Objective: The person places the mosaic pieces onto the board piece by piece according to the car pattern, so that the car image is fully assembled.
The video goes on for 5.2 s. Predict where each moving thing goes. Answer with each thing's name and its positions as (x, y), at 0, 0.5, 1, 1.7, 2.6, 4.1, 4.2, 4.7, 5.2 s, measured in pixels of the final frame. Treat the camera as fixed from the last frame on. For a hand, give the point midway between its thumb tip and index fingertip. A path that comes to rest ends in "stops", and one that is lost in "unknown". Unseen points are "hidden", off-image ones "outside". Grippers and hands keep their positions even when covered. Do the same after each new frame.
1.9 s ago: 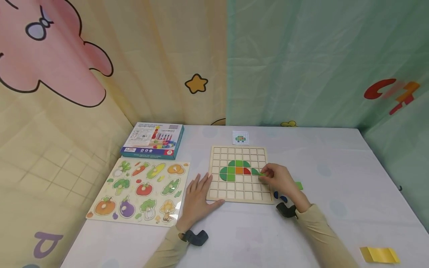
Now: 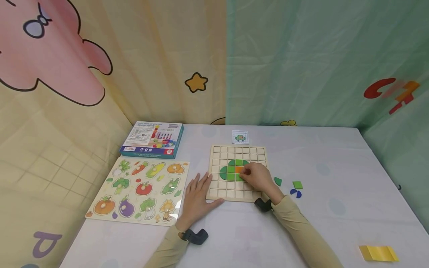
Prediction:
light green square tile: (298, 185) (298, 185) (298, 185) (297, 184) (297, 182) (253, 176) (250, 176) stops
right hand: (239, 177) (240, 178) (262, 174) (296, 186) (296, 185) (252, 177) (250, 177) stops

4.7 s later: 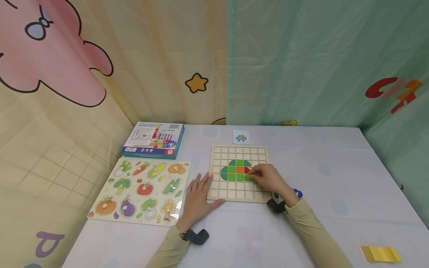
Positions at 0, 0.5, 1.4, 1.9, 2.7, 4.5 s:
right hand: (249, 178) (249, 177) (253, 176) (276, 170) (280, 182) (281, 184)

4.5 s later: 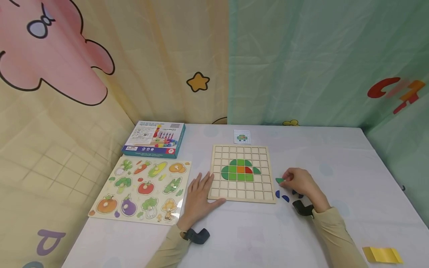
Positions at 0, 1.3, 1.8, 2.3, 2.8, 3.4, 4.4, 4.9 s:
dark green quarter-circle tile: (280, 180) (267, 177) (258, 178) stops
right hand: (282, 184) (268, 177) (258, 177) (257, 177) (258, 178) (262, 177) (281, 195) (280, 194)

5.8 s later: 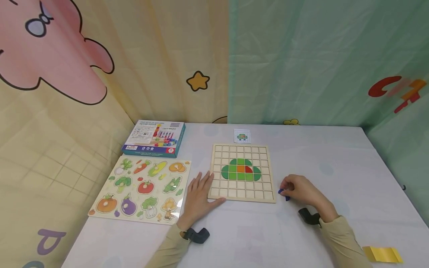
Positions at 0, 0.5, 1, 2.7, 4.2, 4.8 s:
blue semicircle tile: (281, 191) (280, 192) (270, 183) (231, 183) stops
right hand: (281, 193) (281, 193) (270, 186) (230, 186) (260, 182) (285, 197)

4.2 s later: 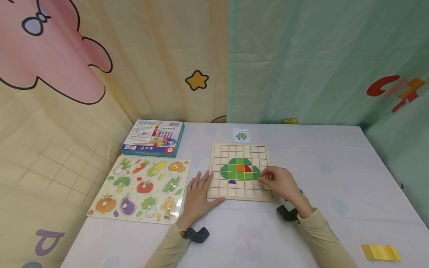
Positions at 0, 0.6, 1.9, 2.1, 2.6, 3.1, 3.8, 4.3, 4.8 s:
blue semicircle tile: hidden (286, 195) (285, 193) (285, 193) (269, 182) (243, 185) (231, 185) stops
right hand: (259, 181) (284, 197) (285, 196) (285, 196) (267, 186) (242, 189) (231, 188) stops

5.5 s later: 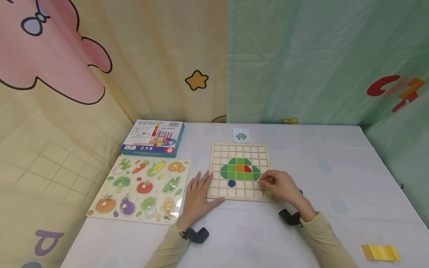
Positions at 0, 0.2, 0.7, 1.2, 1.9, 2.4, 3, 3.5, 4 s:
blue semicircle tile: (294, 190) (294, 190) (295, 189) (292, 187) (290, 188) (288, 188) (261, 182) (248, 183) (248, 182)
right hand: (259, 184) (278, 180) (294, 190) (291, 190) (291, 191) (287, 190) (260, 186) (247, 185) (248, 185)

